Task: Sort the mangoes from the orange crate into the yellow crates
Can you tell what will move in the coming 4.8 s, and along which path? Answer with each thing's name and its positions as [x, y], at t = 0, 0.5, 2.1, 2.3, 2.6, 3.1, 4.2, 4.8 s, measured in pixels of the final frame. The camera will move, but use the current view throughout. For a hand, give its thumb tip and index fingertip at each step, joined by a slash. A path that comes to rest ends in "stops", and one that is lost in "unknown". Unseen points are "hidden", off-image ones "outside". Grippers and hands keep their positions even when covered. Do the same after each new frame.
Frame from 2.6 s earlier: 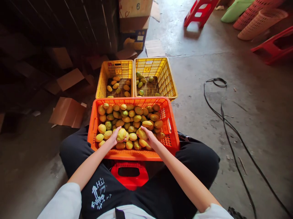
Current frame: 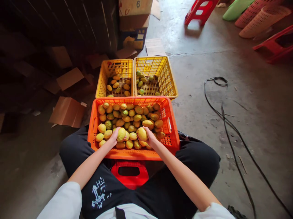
right hand: [141, 126]/[140, 129] [134, 130]/[137, 129] [143, 124]/[143, 127] [139, 125]/[141, 127] [140, 124]/[140, 127] [143, 123]/[142, 126] unknown

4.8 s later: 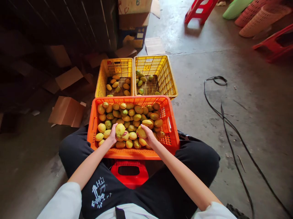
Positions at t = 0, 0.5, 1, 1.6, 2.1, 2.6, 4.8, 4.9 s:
left hand: [118, 122]/[123, 125] [124, 124]/[120, 127] [118, 124]/[123, 125] [125, 128]/[122, 128] unknown
right hand: [140, 125]/[141, 126] [141, 125]/[142, 127] [142, 124]/[141, 127] [137, 126]/[139, 128] [142, 125]/[141, 128] [139, 124]/[142, 127] [157, 115]/[155, 112] [156, 115]/[155, 112]

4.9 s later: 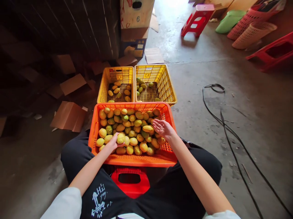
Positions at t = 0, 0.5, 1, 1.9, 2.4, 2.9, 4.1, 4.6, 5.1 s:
plump yellow mango: [120, 139] [117, 95] [123, 99] stops
large yellow-green mango: hidden [118, 138] [118, 138] [118, 138] [119, 139] [122, 132] [125, 140] [128, 140] [124, 142]
oblong yellow-green mango: hidden hidden hidden hidden [150, 144] [141, 132] [144, 137] stops
left hand: [120, 130]/[120, 132] [103, 103]/[111, 100] unknown
right hand: [157, 121]/[156, 118] [154, 119]/[154, 117] [152, 121]/[151, 120] [148, 134]/[149, 128] [146, 147]/[146, 143] [141, 130]/[140, 129] [139, 135]/[141, 134] stops

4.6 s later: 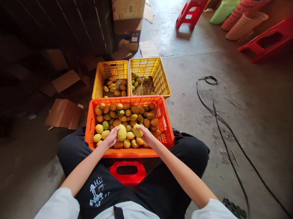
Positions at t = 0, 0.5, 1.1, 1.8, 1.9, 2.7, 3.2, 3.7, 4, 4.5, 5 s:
left hand: [123, 124]/[124, 126] [123, 126]/[120, 128] [123, 127]/[121, 129] [120, 125]/[122, 128] [119, 125]/[121, 128] [119, 123]/[123, 126] [122, 123]/[123, 126] [118, 123]/[122, 123] [120, 124]/[122, 126] [118, 124]/[119, 127] [116, 122]/[122, 125]

